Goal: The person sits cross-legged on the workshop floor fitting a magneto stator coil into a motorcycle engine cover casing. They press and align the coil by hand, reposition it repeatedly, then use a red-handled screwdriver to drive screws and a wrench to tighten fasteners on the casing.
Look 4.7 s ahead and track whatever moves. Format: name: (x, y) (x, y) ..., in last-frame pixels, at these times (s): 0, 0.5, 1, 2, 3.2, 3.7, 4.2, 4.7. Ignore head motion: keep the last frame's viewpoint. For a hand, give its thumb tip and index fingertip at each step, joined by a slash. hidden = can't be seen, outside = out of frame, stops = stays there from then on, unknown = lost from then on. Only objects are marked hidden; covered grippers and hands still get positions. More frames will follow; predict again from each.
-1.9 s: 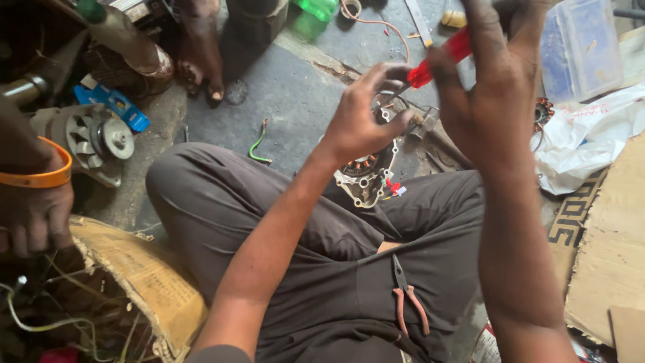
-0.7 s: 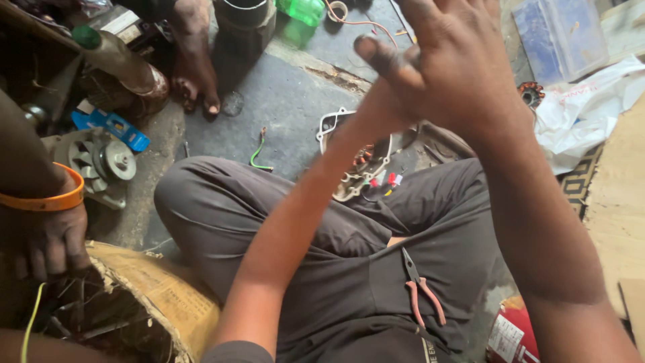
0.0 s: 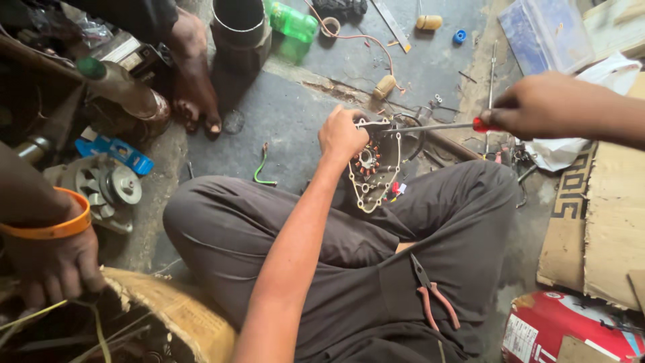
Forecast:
red-handled screwdriver: (462, 125) (469, 129) (471, 125) (469, 137) (464, 138) (455, 143) (465, 170) (455, 160)
left hand: (361, 129)/(366, 118) (361, 130)/(366, 119) (360, 132)/(364, 121) (357, 133)/(364, 122) (353, 132)/(363, 120) (351, 131)/(357, 118) (360, 154)/(353, 123) (372, 155)/(359, 124)
right hand: (493, 123)/(501, 119) (497, 132)/(516, 113) (509, 136)/(518, 121) (499, 150)/(503, 129) (510, 157)/(511, 141) (470, 151)/(472, 142) (498, 199)/(484, 169) (485, 184)/(473, 159)

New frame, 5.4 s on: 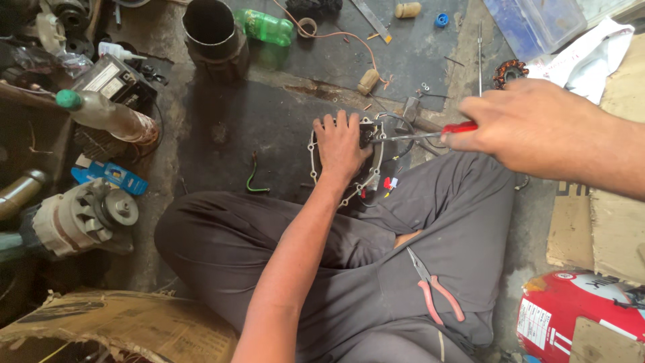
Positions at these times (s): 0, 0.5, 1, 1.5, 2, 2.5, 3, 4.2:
red-handled screwdriver: (435, 134) (428, 122) (426, 140) (410, 155) (420, 152) (411, 150) (391, 134) (424, 138)
engine cover casing with stator coil: (349, 159) (358, 164) (358, 162) (360, 159) (360, 157) (361, 158) (358, 158) (364, 158)
left hand: (368, 148)/(354, 120) (350, 181)/(353, 113) (350, 174)/(356, 116) (350, 161)/(340, 119) (353, 159)/(349, 139) (350, 154)/(348, 140) (345, 145)/(324, 126) (348, 143)/(333, 126)
right hand: (493, 142)/(452, 138) (479, 122)/(459, 115) (480, 153)/(444, 142) (470, 181)/(439, 165) (480, 165)/(433, 153) (454, 159)/(422, 149) (442, 130)/(434, 113) (462, 154)/(461, 119)

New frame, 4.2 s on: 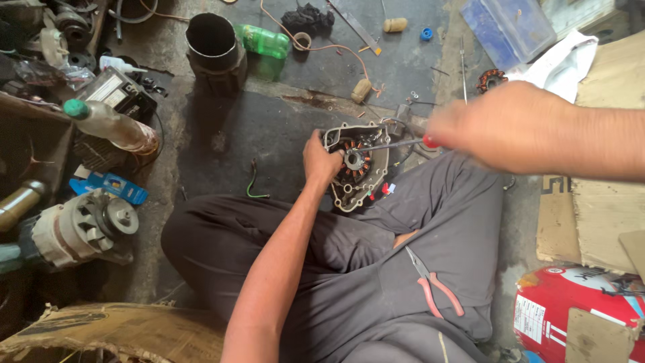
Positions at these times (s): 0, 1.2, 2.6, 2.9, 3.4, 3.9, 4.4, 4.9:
red-handled screwdriver: (417, 141) (426, 147) (441, 160) (436, 149) (435, 152) (450, 176) (440, 184) (428, 178)
left hand: (342, 150)/(327, 134) (344, 150)/(323, 128) (345, 151)/(325, 129) (344, 150)/(324, 126) (347, 147)/(325, 124) (347, 156)/(324, 120) (356, 172)/(351, 155) (355, 171)/(350, 156)
right hand: (454, 154)/(450, 122) (444, 154)/(455, 141) (467, 170)/(480, 147) (480, 162)/(467, 138) (479, 163)/(475, 141) (507, 209)/(470, 174) (485, 215)/(457, 179) (474, 205)/(441, 175)

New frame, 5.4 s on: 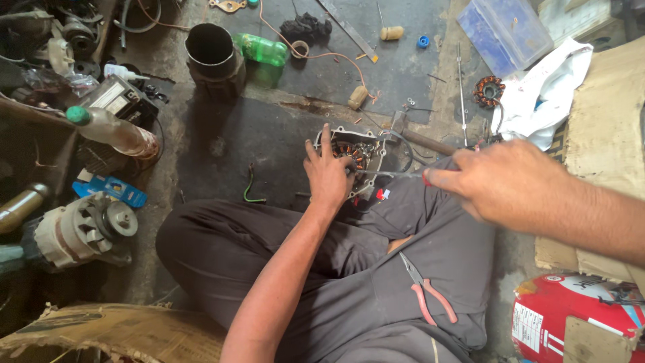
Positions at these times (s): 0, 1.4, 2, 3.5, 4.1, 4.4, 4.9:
red-handled screwdriver: (417, 175) (425, 173) (429, 172) (437, 181) (441, 180) (435, 179) (434, 178)
engine cover casing with stator coil: (352, 163) (353, 171) (357, 172) stops
right hand: (466, 196)/(429, 175) (445, 180)/(464, 176) (475, 193)/(461, 167) (467, 195)/(488, 175) (477, 190)/(498, 178) (501, 196)/(482, 170) (485, 195)/(470, 171)

